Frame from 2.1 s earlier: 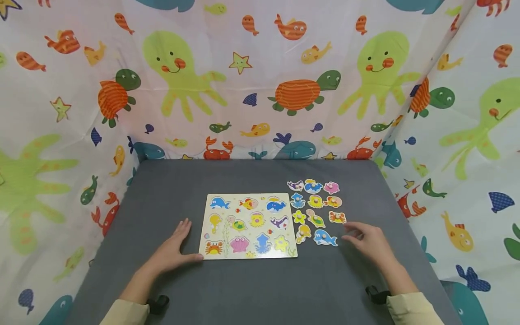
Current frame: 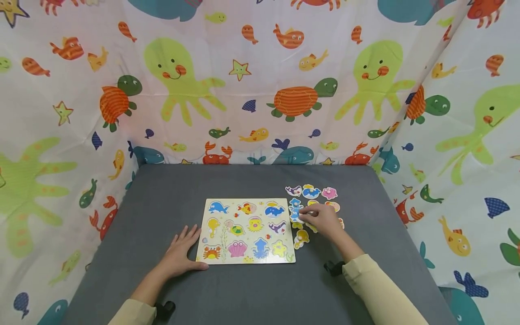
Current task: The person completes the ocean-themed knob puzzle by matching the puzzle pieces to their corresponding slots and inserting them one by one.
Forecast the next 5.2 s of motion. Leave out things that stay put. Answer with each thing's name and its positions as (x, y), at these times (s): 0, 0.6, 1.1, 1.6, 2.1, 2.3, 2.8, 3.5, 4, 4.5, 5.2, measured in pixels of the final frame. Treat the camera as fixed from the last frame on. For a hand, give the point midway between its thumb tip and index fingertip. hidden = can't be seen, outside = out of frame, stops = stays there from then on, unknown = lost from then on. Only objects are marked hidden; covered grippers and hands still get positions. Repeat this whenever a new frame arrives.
light blue dolphin puzzle piece: (298, 216) (271, 208) (251, 203) (236, 202) (221, 204) (217, 204) stops
right hand: (300, 214) (273, 205) (253, 201) (239, 200) (225, 200) (221, 201) (217, 205) (217, 206) (220, 198) (232, 189) (259, 184)

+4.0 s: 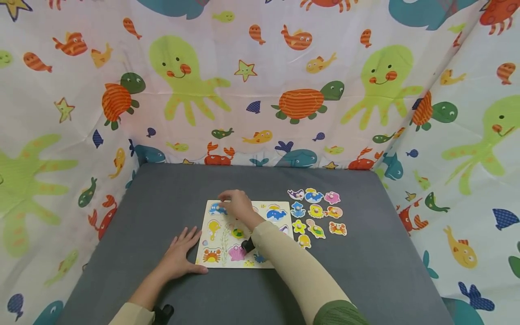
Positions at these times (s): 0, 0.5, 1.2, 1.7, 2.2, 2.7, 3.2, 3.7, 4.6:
right hand: (222, 200) (234, 191) (262, 187) (278, 187) (296, 191) (314, 193) (332, 199) (335, 209) (328, 203)

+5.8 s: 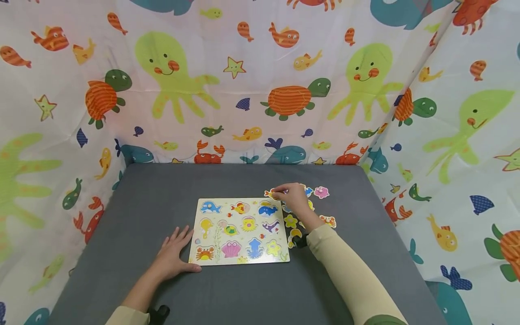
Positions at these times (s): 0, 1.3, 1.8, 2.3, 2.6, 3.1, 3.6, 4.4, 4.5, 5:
orange and yellow fish puzzle piece: (273, 194) (244, 203) (241, 206) stops
right hand: (274, 192) (246, 200) (242, 204) (240, 206) (241, 207) (241, 206) (241, 206) (256, 191) (259, 189) (280, 183)

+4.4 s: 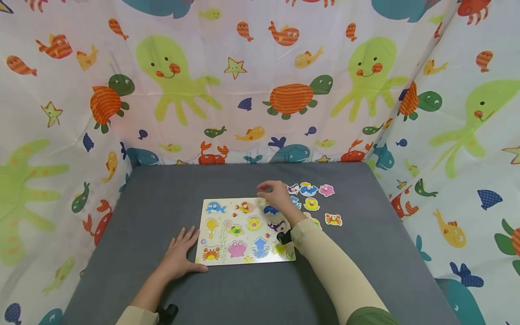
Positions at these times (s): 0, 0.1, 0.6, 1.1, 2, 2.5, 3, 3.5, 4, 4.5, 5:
blue whale puzzle piece with yellow spout: (308, 190) (308, 190) (308, 190) (307, 189) (306, 189) (307, 187) (299, 186) (290, 190) (282, 196) (274, 204) (271, 208)
right hand: (260, 190) (263, 189) (283, 182) (298, 180) (309, 188) (309, 184) (301, 184) (292, 188) (285, 194) (275, 200) (272, 205)

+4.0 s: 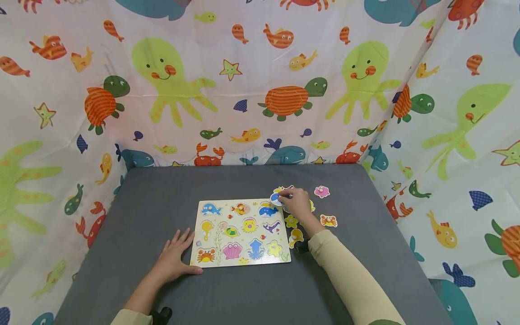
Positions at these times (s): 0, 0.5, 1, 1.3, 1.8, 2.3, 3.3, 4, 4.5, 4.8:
blue whale puzzle piece with yellow spout: (278, 197) (270, 205) (266, 210) stops
right hand: (280, 195) (271, 202) (267, 207) (267, 208) (268, 205) (289, 191) (327, 203) (308, 217) (294, 234) (295, 236)

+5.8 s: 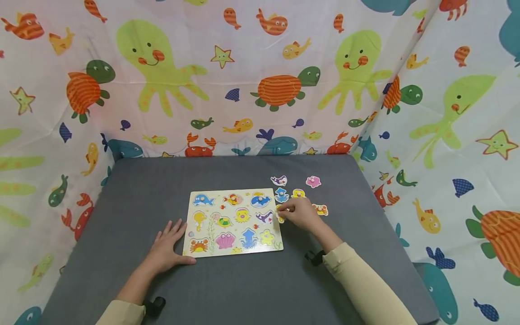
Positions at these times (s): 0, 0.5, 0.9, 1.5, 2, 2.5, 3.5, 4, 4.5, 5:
yellow seahorse puzzle piece: (282, 214) (258, 208) (240, 210) (213, 217) (200, 221) stops
right hand: (279, 212) (255, 205) (237, 205) (211, 214) (199, 218) (198, 220) (195, 218) (209, 208) (228, 203) (252, 198)

